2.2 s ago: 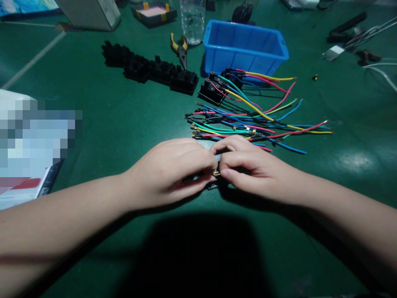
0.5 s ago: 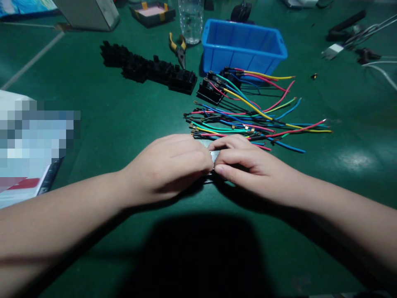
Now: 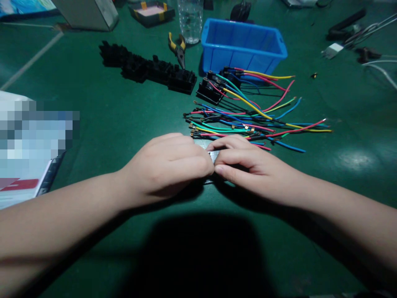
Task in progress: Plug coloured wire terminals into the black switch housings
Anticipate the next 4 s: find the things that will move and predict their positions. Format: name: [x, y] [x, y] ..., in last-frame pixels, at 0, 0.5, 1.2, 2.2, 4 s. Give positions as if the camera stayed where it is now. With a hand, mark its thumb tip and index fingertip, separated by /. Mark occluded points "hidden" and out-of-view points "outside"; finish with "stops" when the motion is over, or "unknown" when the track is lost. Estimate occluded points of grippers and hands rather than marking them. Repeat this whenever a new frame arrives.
left hand: [201, 168]/[207, 179] [204, 173]/[204, 181] [203, 173]/[209, 174] [201, 176]/[209, 179] [195, 176]/[204, 180]
right hand: [215, 171]/[212, 180] [214, 170]/[214, 181] [215, 169]/[217, 179] [217, 170]/[216, 178] [219, 164]/[218, 178]

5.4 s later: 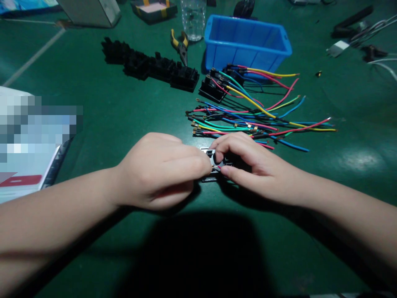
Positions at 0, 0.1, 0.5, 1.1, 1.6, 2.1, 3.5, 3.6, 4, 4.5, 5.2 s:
left hand: [194, 179]/[209, 180] [194, 173]/[210, 177] [191, 175]/[208, 179] [196, 178]/[202, 184] [196, 177]/[202, 182] [197, 176]/[204, 181] [196, 179]/[207, 183] [190, 172]/[208, 178] [197, 159]/[206, 163] [202, 165]/[213, 158] [205, 163]/[203, 167]

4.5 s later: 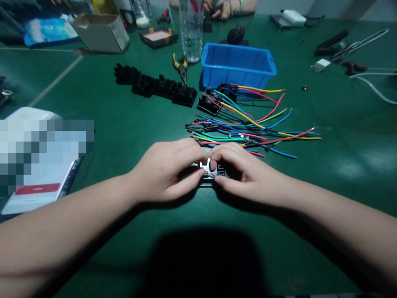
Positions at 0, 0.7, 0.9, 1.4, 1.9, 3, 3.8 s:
left hand: [198, 173]/[208, 167] [201, 171]/[200, 175] [206, 171]/[193, 179] [209, 174]/[198, 166] [211, 174]/[201, 162] [210, 172]/[199, 171] [205, 166]/[202, 167]

